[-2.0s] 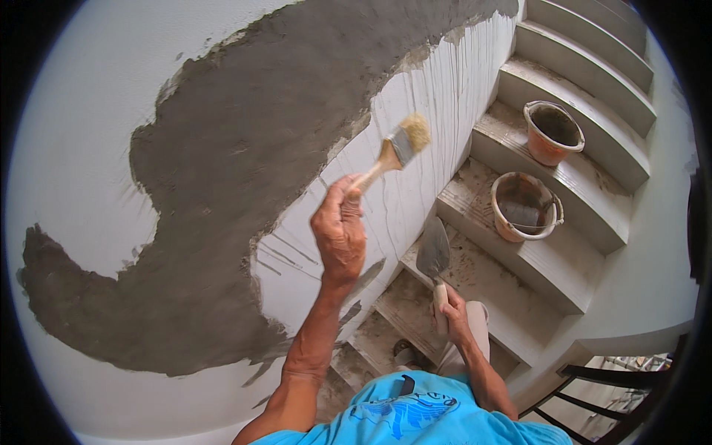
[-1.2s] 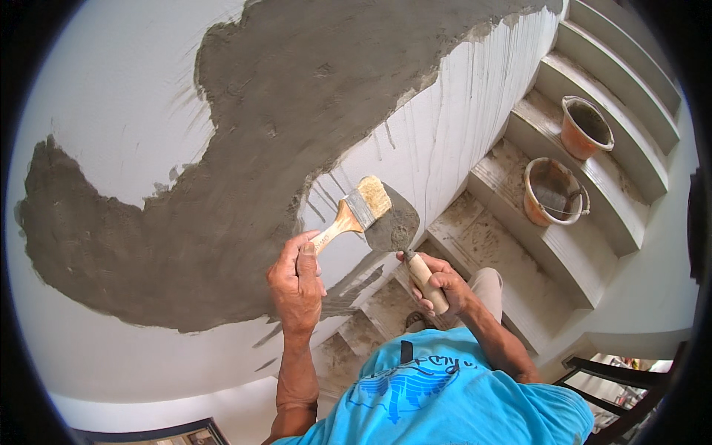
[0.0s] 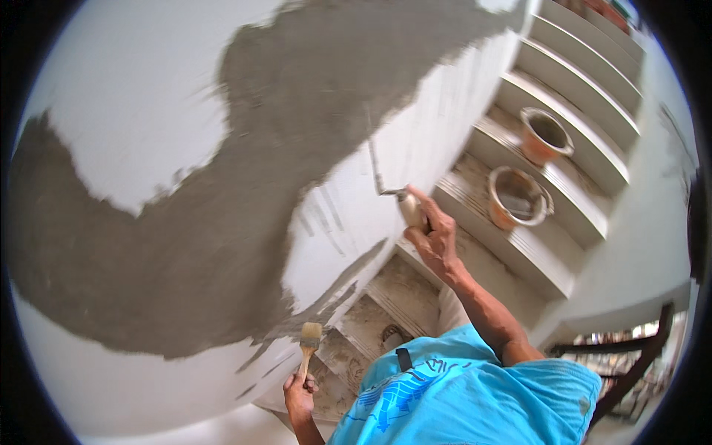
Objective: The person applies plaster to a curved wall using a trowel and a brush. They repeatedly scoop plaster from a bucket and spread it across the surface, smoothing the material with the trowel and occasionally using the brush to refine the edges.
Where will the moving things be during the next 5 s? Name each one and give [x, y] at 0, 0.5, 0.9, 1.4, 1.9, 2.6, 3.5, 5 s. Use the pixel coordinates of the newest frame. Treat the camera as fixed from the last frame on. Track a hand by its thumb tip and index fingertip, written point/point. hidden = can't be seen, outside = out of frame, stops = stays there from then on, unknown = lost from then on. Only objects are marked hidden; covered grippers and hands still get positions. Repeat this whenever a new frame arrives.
wooden-handled paint brush: [308, 349] [328, 381] [325, 372] [336, 368] [348, 365] [336, 376] [336, 389] [331, 390]
pointed steel trowel with wooden handle: [380, 184] [528, 190] [569, 139] [545, 132] [541, 131] [516, 157] [365, 169] [367, 149]
left hand: [298, 371]/[303, 373] [321, 384]/[326, 391] [331, 360]/[335, 367] [345, 339]/[347, 347] [348, 339]/[350, 346] [330, 382]/[333, 387] [334, 406]/[333, 403] [327, 404]/[328, 404]
right hand: [410, 229]/[410, 189] [524, 226]/[522, 211] [572, 160]/[572, 165] [554, 139]/[561, 142] [551, 140]/[556, 144] [536, 187]/[520, 182] [413, 217]/[412, 172] [401, 201]/[401, 168]

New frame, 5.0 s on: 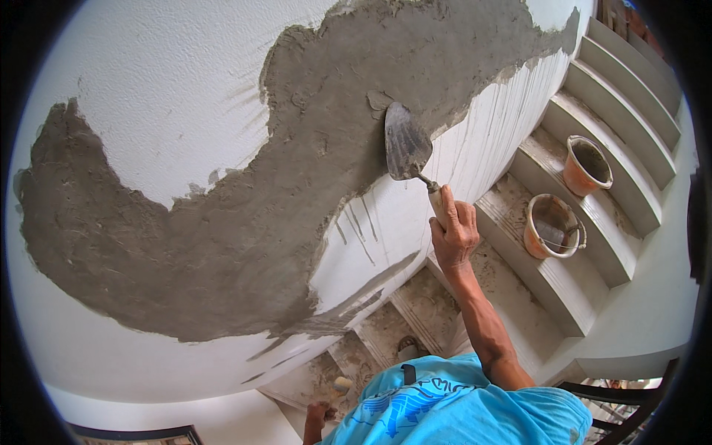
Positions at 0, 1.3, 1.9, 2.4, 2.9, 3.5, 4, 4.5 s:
wooden-handled paint brush: [337, 392] [337, 388] [337, 391] [337, 388] [340, 389] [337, 377] [338, 364] [340, 364]
pointed steel trowel with wooden handle: [412, 161] [414, 154] [398, 171] [398, 133] [395, 133] [397, 134] stops
left hand: [330, 404]/[331, 404] [326, 398]/[331, 399] [328, 402]/[332, 400] [327, 398]/[331, 398] [331, 401]/[334, 399] [324, 389]/[331, 390] [323, 378]/[329, 378] [324, 378]/[331, 378]
right hand: [439, 219]/[444, 187] [442, 207]/[448, 175] [432, 219]/[434, 189] [437, 181]/[435, 153] [436, 185]/[434, 157] [433, 189]/[434, 158] [431, 193]/[430, 162] [428, 197]/[432, 162]

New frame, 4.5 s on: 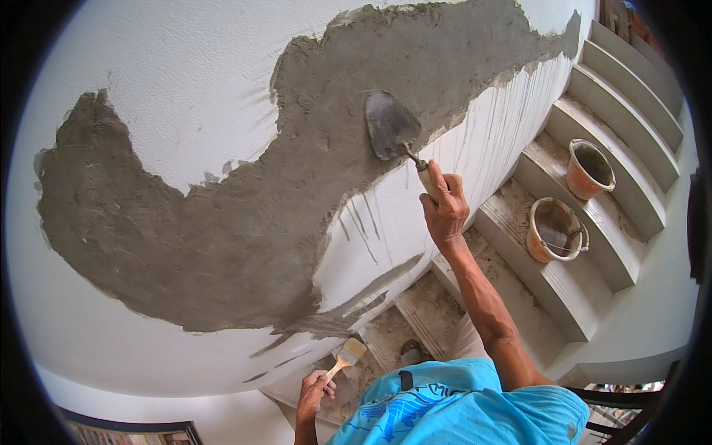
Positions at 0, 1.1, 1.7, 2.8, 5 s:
wooden-handled paint brush: [342, 362] [341, 363] [340, 365] [315, 290] [296, 295]
pointed steel trowel with wooden handle: [400, 140] [395, 149] [391, 141] [401, 137] [431, 138]
left hand: [325, 375]/[331, 376] [324, 376]/[331, 376] [323, 378]/[331, 379] [282, 312]/[295, 310] [263, 318]/[271, 315]
right hand: [428, 198]/[431, 163] [419, 206]/[424, 171] [415, 202]/[419, 166] [427, 201]/[435, 160] [447, 197]/[456, 166]

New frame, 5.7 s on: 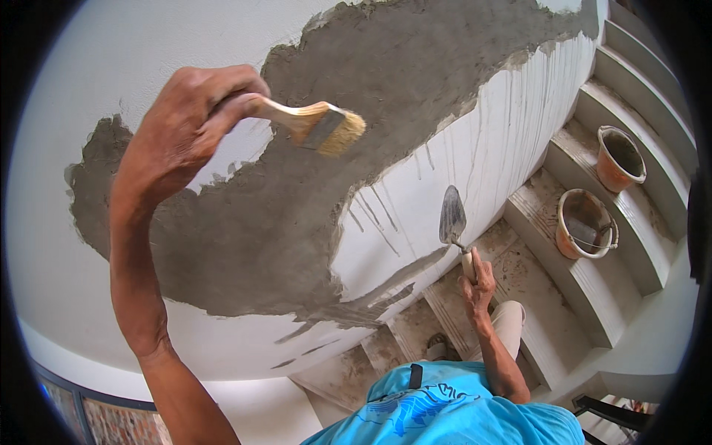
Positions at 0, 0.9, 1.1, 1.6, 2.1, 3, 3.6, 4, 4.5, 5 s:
wooden-handled paint brush: [303, 120] [261, 89] [293, 143] [312, 326] [307, 378] [314, 398] [318, 398] [319, 394] [323, 402] [328, 402]
pointed steel trowel with wooden handle: [454, 234] [455, 237] [443, 232] [403, 152] [370, 137] [418, 128] [422, 152] [373, 149] [373, 150] [366, 150]
left hand: [261, 100]/[254, 104] [186, 83]/[194, 98] [243, 127]/[245, 141] [289, 318]/[285, 321] [289, 375]/[290, 379] [299, 394]/[299, 400] [301, 397]/[302, 402] [304, 392]/[304, 399] [309, 402]/[309, 406] [313, 402]/[314, 406]
right hand: [467, 278]/[474, 248] [466, 284]/[474, 253] [459, 280]/[467, 248] [417, 213]/[426, 179] [410, 194]/[405, 164] [450, 190]/[447, 155] [440, 205]/[447, 171] [410, 205]/[406, 172] [410, 209]/[409, 173] [408, 207]/[401, 174]

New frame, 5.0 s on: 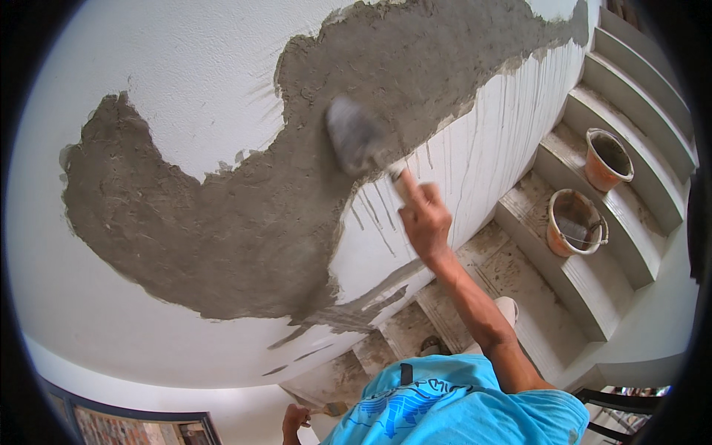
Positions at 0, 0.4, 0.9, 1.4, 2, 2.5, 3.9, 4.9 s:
wooden-handled paint brush: [324, 411] [325, 413] [328, 411] [328, 412] [332, 415] [334, 414] [170, 191] [288, 368]
pointed steel trowel with wooden handle: [368, 151] [402, 132] [390, 161] [379, 187] [363, 175] [358, 164] [408, 196] [342, 197]
left hand: [308, 411]/[310, 415] [312, 412]/[313, 417] [312, 412]/[313, 415] [313, 413]/[315, 416] [318, 412]/[319, 419] [323, 412]/[323, 418] [133, 210]/[142, 207] [267, 372]/[268, 374]
right hand: [408, 209]/[403, 174] [423, 198]/[430, 160] [420, 218]/[422, 183] [414, 237]/[412, 204] [402, 228]/[398, 195] [403, 220]/[395, 186] [447, 253]/[449, 212] [404, 224]/[381, 201]

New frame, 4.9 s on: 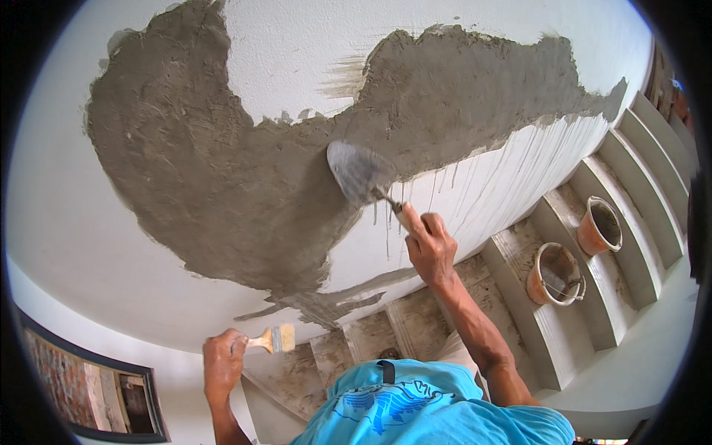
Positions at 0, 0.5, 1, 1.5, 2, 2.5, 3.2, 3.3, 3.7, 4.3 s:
wooden-handled paint brush: [265, 340] [278, 386] [284, 398] [289, 396] [288, 394] [287, 392] [291, 390] [292, 389] [292, 391] [290, 397]
pointed steel trowel with wooden handle: [372, 187] [392, 190] [391, 201] [457, 98] [474, 93] [441, 102] [459, 84] [435, 99] [458, 95] [398, 119]
left hand: [242, 339]/[242, 342] [262, 379]/[259, 380] [270, 393]/[267, 393] [273, 391]/[270, 390] [274, 389]/[268, 386] [272, 383]/[267, 381] [274, 382]/[271, 380] [275, 382]/[272, 381] stops
right hand: [418, 229]/[409, 202] [431, 237]/[425, 210] [431, 243]/[425, 216] [465, 173]/[483, 131] [480, 167]/[500, 124] [466, 172]/[479, 126] [475, 162]/[488, 115] [459, 172]/[467, 127] [476, 171]/[492, 124] [458, 180]/[457, 124]

